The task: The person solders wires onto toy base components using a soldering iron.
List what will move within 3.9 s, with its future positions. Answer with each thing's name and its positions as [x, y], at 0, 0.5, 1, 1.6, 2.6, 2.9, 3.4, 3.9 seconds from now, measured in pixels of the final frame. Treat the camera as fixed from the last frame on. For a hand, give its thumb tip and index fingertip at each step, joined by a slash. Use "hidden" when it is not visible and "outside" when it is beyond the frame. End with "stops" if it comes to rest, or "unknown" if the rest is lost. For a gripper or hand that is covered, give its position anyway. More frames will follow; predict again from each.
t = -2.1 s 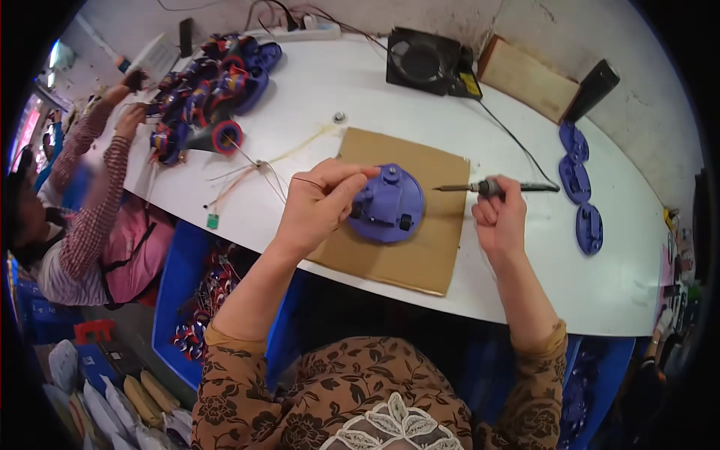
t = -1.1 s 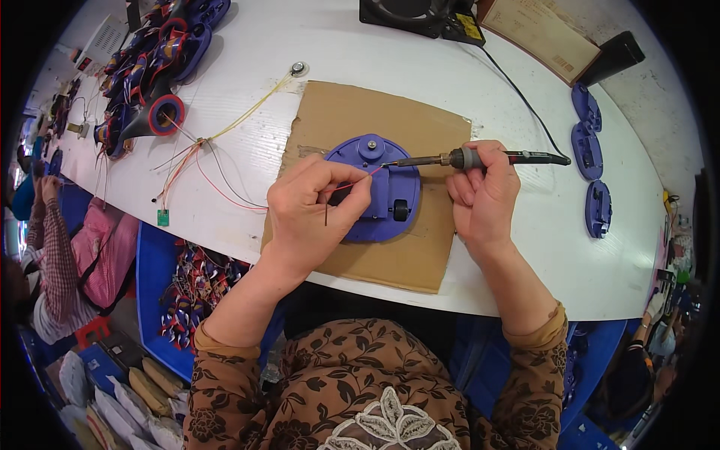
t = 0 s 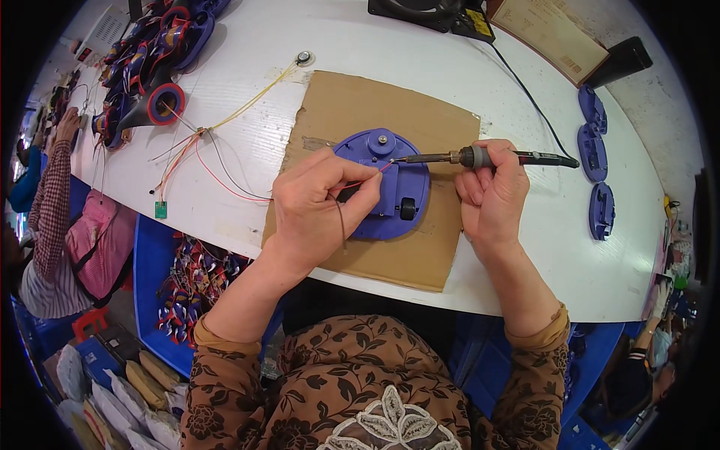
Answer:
soldering iron: [477, 157] [478, 159] [480, 159] hidden [464, 192] [458, 195] stops
left hand: [371, 179]/[369, 174] [371, 178]/[366, 177] [373, 178]/[371, 173] [371, 175]/[365, 175] [312, 226]/[324, 226] [325, 227]/[321, 204] [345, 238]/[341, 243] [344, 232]/[340, 236]

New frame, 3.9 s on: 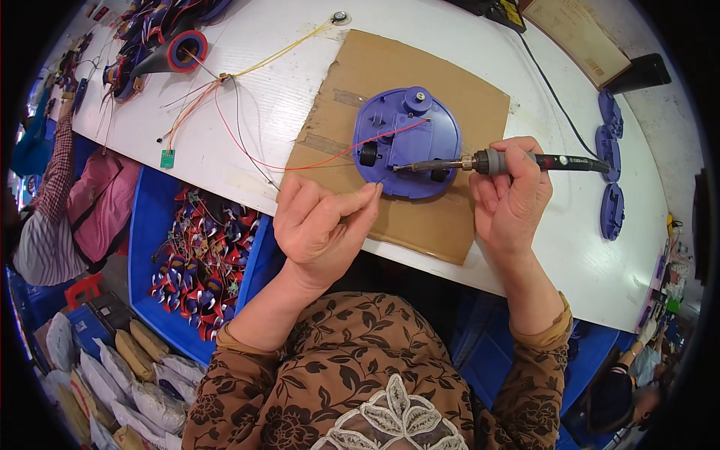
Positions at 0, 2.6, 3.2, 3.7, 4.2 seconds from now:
soldering iron: [489, 162] [502, 156] [549, 142] [554, 146] [547, 145]
purple toy base with wheels: [407, 144] [407, 144] [407, 144] [304, 68] [298, 72]
left hand: [367, 192]/[366, 193] [367, 191]/[365, 192] [404, 186]/[403, 110] [246, 81]/[249, 77] [196, 37]/[165, 34]
right hand: [517, 147]/[505, 154] [528, 143]/[514, 150] [567, 135]/[550, 137] [573, 141]/[560, 141] [563, 138]/[549, 139]

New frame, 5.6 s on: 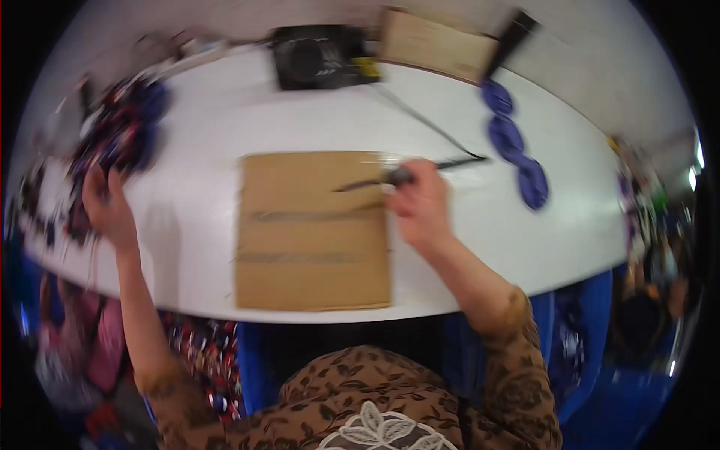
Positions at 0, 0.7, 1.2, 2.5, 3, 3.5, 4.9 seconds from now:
soldering iron: [403, 175] [456, 93] [467, 94] [440, 171] [455, 163] [409, 182] [424, 172]
purple toy base with wheels: [532, 183] [522, 201] hidden [298, 247] stops
left hand: [122, 178]/[105, 177] [510, 226]/[529, 182] [492, 273]/[516, 227] [214, 294]/[196, 276] [206, 370]/[194, 363] [207, 257]/[193, 233] [127, 217]/[149, 190]
right hand: [410, 158]/[410, 172] [462, 78]/[459, 108] [476, 80]/[473, 97] [448, 161]/[445, 169] [462, 158]/[460, 167] [412, 168]/[411, 185] [433, 161]/[427, 171]

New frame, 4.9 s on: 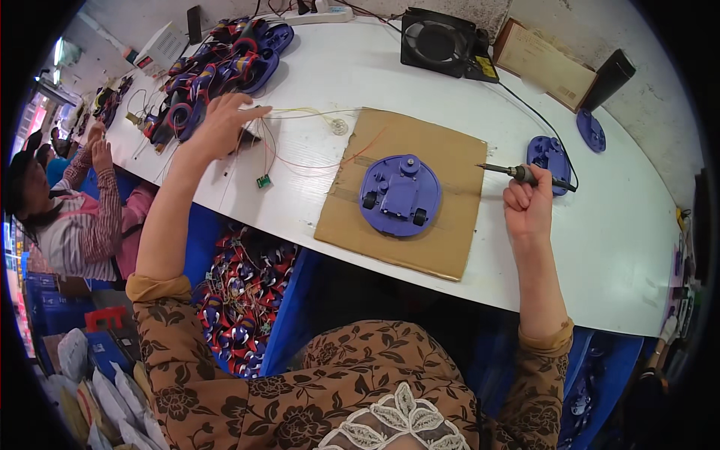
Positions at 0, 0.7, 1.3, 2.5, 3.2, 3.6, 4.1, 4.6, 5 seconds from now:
soldering iron: [524, 173] [517, 180] [514, 182] [459, 198] [458, 198] [461, 195] [464, 195] [467, 194] [492, 180]
left hand: [237, 125]/[268, 108] [395, 122]/[391, 111] [384, 129]/[389, 133] [377, 227]/[373, 227] stops
right hand: [534, 166]/[527, 172] [524, 171]/[519, 181] [523, 173]/[516, 181] [475, 183]/[470, 189] [474, 183]/[467, 190] [479, 180]/[471, 188] [483, 179]/[474, 187] [485, 179]/[476, 187] [510, 167]/[499, 177]

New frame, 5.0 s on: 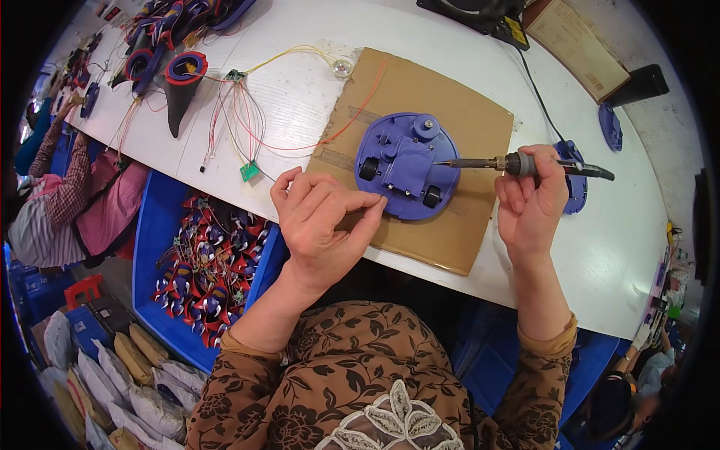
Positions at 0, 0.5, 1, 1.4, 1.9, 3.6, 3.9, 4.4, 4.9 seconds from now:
toy cone with wire harness: [183, 82] [183, 81] [196, 71] stops
left hand: [374, 203]/[370, 204] [378, 70]/[370, 62] [404, 154]/[405, 155] [404, 160]/[403, 165] [408, 159]/[405, 164] stops
right hand: [545, 154]/[529, 162] [544, 158]/[531, 163] [534, 154]/[521, 159] stops

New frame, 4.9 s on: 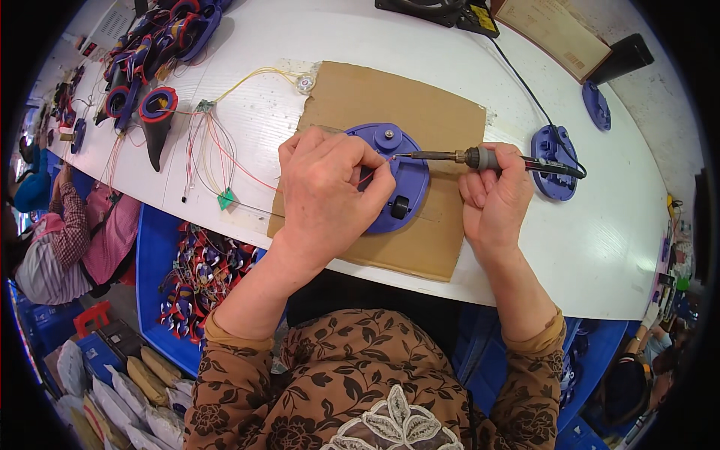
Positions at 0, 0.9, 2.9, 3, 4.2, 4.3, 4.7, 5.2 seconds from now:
soldering iron: [481, 159] [483, 158] [516, 150] [516, 150] [548, 71] [556, 77] [539, 137] [531, 140]
purple toy base with wheels: [555, 163] [555, 163] [555, 163] [555, 163] [560, 166] [550, 180] [393, 169] [393, 169]
toy cone with wire harness: [158, 118] [157, 117] [180, 98] [194, 101] [109, 107] [109, 107] [109, 107] hidden
left hand: [376, 168]/[371, 175] [374, 168]/[371, 173] [243, 84]/[190, 68] [260, 94]/[208, 69] [552, 201]/[558, 131] [539, 213]/[551, 143] [347, 207]/[312, 132] [194, 273]/[192, 277]
right hand: [505, 148]/[491, 155] [508, 148]/[494, 155] [535, 146]/[521, 148] [535, 146]/[521, 147] [574, 60]/[553, 71] [584, 72]/[565, 81] [555, 129]/[545, 133] [540, 133]/[539, 155]

